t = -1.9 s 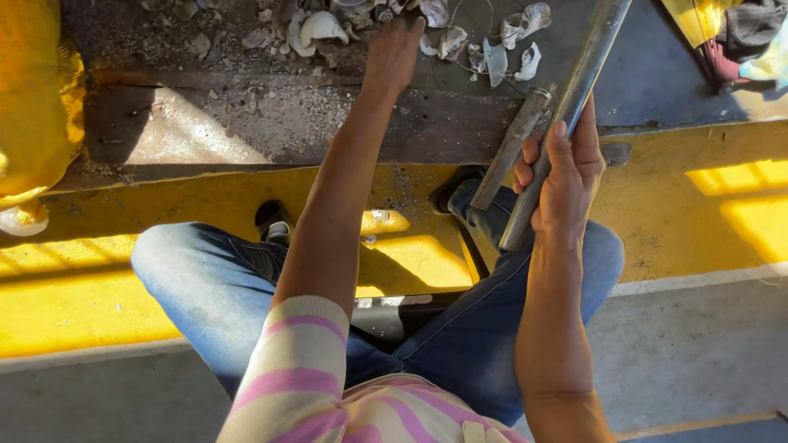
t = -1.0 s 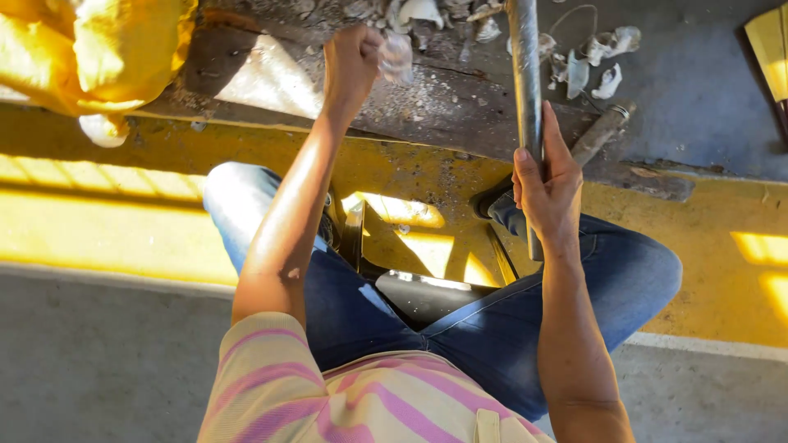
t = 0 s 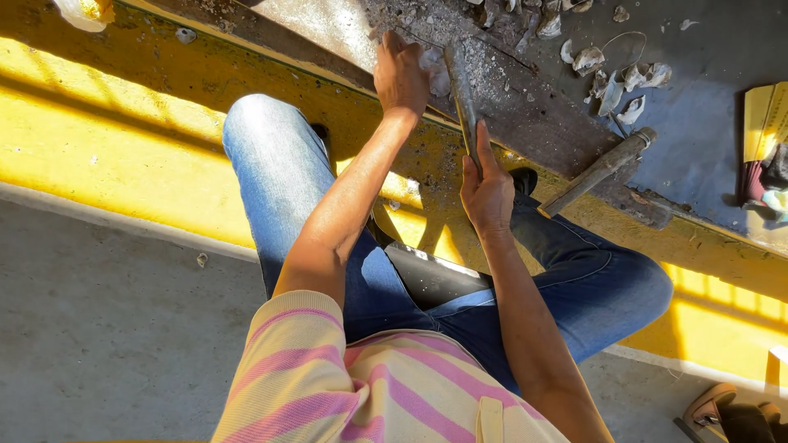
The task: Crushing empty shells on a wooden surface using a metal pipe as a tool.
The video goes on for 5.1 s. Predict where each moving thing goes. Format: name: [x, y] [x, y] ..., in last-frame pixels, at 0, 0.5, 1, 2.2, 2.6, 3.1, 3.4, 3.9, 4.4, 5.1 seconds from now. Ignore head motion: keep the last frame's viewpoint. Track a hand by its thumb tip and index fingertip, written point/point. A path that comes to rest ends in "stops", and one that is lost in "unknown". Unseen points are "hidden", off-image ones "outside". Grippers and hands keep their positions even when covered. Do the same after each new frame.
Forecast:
metal pipe: [465, 111] [468, 101] [571, 113] [530, 184] [657, 190] [738, 194] [687, 171] [664, 150] [639, 109] [523, 196]
grey-white oyster shell: [433, 71] [431, 66] hidden [407, 197] [407, 197] [407, 197] [409, 180] [437, 178] [477, 174] [426, 54]
left hand: [423, 69]/[416, 57] [423, 71]/[416, 57] [421, 62]/[424, 31] [410, 179]/[410, 175] [412, 199]/[405, 192] [399, 202]/[405, 192] [421, 199]/[427, 187] [438, 190]/[437, 183] [477, 170]/[483, 166] [419, 62]/[427, 40]
right hand: [469, 149]/[491, 114] [466, 146]/[485, 111] [551, 147]/[588, 114] [536, 230]/[542, 194] [617, 230]/[627, 206] [714, 199]/[712, 175] [674, 182]/[678, 152] [634, 168]/[637, 143] [599, 154]/[608, 131] [515, 196]/[510, 187]

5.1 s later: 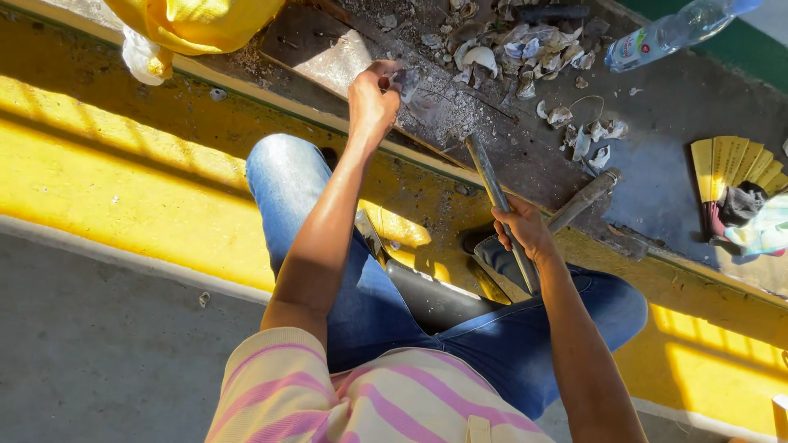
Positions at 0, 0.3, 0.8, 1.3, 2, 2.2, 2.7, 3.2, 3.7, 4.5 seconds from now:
metal pipe: [502, 209] [469, 171] [486, 209] [465, 165] [465, 136] [443, 156] [432, 151] [455, 147] [441, 143] [447, 145]
grey-white oyster shell: [400, 81] [396, 73] [412, 95] [414, 118] [415, 114] [416, 116] [412, 113] [412, 111] [412, 101] [419, 103]
left hand: [394, 87]/[400, 68] [384, 75]/[382, 58] [404, 97]/[408, 87] [398, 114]/[397, 117] [404, 109]/[399, 119] [402, 108]/[400, 118] [399, 111]/[395, 112] [404, 107]/[394, 110] [402, 101]/[397, 103] [408, 101]/[407, 105]
right hand: [494, 209]/[489, 202] [464, 169]/[456, 163] [485, 201]/[478, 199] [457, 187]/[473, 154] [455, 185]/[475, 152] [445, 191]/[460, 157] [442, 188]/[458, 151] [451, 190]/[470, 156] [443, 189]/[459, 157] [446, 188]/[466, 154]

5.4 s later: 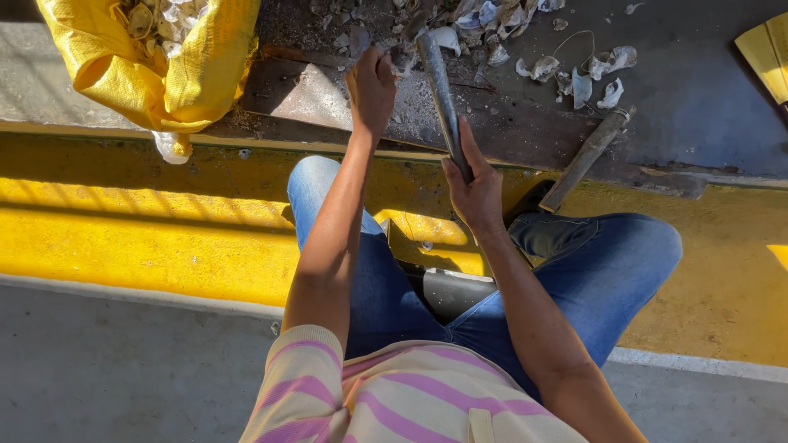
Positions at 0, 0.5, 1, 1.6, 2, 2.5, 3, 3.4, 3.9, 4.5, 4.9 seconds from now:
metal pipe: [443, 105] [424, 109] [490, 137] [494, 146] [475, 141] [493, 153] [482, 155] [481, 144] [496, 157] [611, 124] [719, 92]
yellow sack of shells: [154, 52] [154, 52] [154, 52] [154, 52] [165, 93] [142, 112] [113, 135] [107, 272] [272, 312] [259, 268] [259, 268]
grey-white oyster shell: [396, 59] [387, 70] [357, 57] hidden hidden hidden hidden hidden hidden hidden hidden
left hand: [384, 54]/[389, 70] [375, 62]/[381, 77] [334, 56]/[343, 61] [178, 144]/[173, 143] [173, 113]/[142, 132] unknown
right hand: [445, 161]/[466, 120] [432, 167]/[449, 122] [473, 147]/[478, 127] [471, 155]/[473, 146] [459, 154]/[462, 147] [474, 161]/[474, 156] [469, 160]/[468, 155] [467, 154]/[466, 150] [483, 164]/[488, 164] [575, 135]/[580, 143] [670, 120]/[681, 130]

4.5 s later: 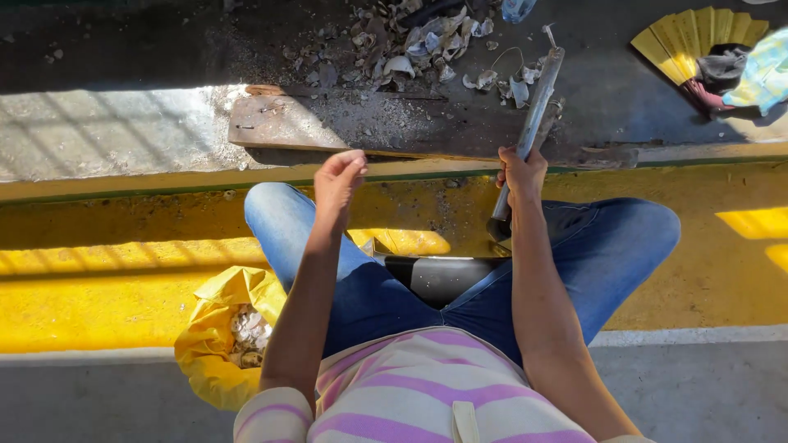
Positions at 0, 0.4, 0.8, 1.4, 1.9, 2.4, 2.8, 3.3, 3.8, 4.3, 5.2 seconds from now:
metal pipe: [527, 135] [602, 105] [554, 100] [540, 96] [513, 86] [492, 71] [458, 70] [377, 59] [253, 90] [512, 73] [510, 70]
wooden plank: [419, 129] [419, 129] [408, 115] [396, 92] [316, 118] [229, 128] [192, 123] [179, 77] stops
wooden-handled pick hammer: [545, 126] [545, 126] [545, 126] [519, 107] [491, 100] [467, 90] [435, 89] [360, 83] [243, 115] [243, 87] [243, 87]
pile of broken shells: [412, 47] [412, 47] [412, 47] [412, 47] [412, 47] [412, 47] [412, 47] [412, 47] [412, 47] [412, 47] [460, 41]
left hand: [360, 161]/[360, 153] [464, 169]/[462, 174] [480, 133]/[478, 140] [483, 121]/[472, 125] [403, 152]/[402, 157] [283, 158]/[287, 171] [198, 140]/[207, 139] [200, 115]/[181, 121] [187, 99]/[184, 97] [212, 57]/[208, 53] [291, 68]/[280, 61]
right hand: [501, 148]/[507, 153] [573, 130]/[583, 137] [523, 111]/[532, 117] [506, 124]/[517, 121] [487, 122]/[499, 119] [470, 113]/[481, 108] [441, 108]/[451, 103] [368, 107]/[379, 104] [249, 104]/[267, 109] [494, 100]/[495, 106] [498, 99]/[514, 87]

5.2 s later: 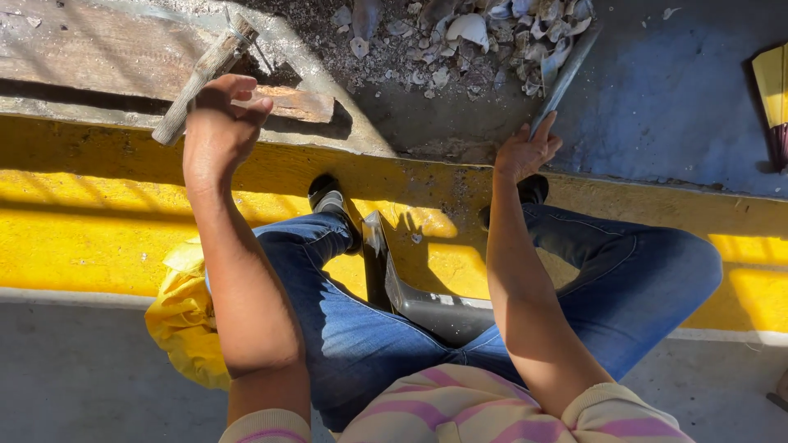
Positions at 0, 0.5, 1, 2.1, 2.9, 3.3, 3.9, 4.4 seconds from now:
metal pipe: [557, 92] [444, 40] [536, 38] [427, 17] [339, 45] [416, 22] [538, 154] [621, 172]
pile of broken shells: [505, 31] [382, 29] [349, 34] [349, 34] [279, 46] [251, 95] stops
left hand: [268, 100]/[250, 80] [281, 112]/[262, 89] [280, 115]/[261, 95] [276, 119]/[256, 103] [270, 121]/[254, 115] [265, 110]/[249, 101] [174, 268]/[170, 243] [246, 271]/[247, 253]
right hand: [531, 125]/[554, 116] [436, 79]/[455, 54] [513, 89]/[529, 85] [425, 73]/[445, 42] [331, 66]/[348, 37] [442, 75]/[443, 33] [536, 179]/[530, 163] [598, 205]/[591, 182]

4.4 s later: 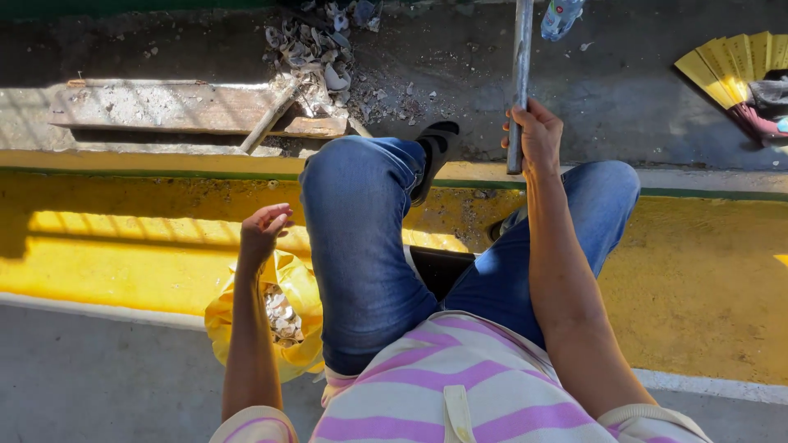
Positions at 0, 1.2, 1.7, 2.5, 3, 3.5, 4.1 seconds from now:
metal pipe: [520, 80] [539, 83] [544, 81] [522, 94] [541, 114] [531, 100] [569, 102]
left hand: [283, 216]/[286, 206] [284, 245]/[290, 237] [281, 235]/[286, 227] [286, 255]/[290, 246] [316, 289]/[319, 282] [322, 253]/[325, 246] [310, 233]/[312, 226]
right hand: [515, 108]/[510, 101] [530, 131]/[536, 109] [532, 123]/[540, 101] [516, 116]/[522, 88] [536, 143]/[543, 115] [522, 141]/[530, 113] [560, 142]/[572, 114]

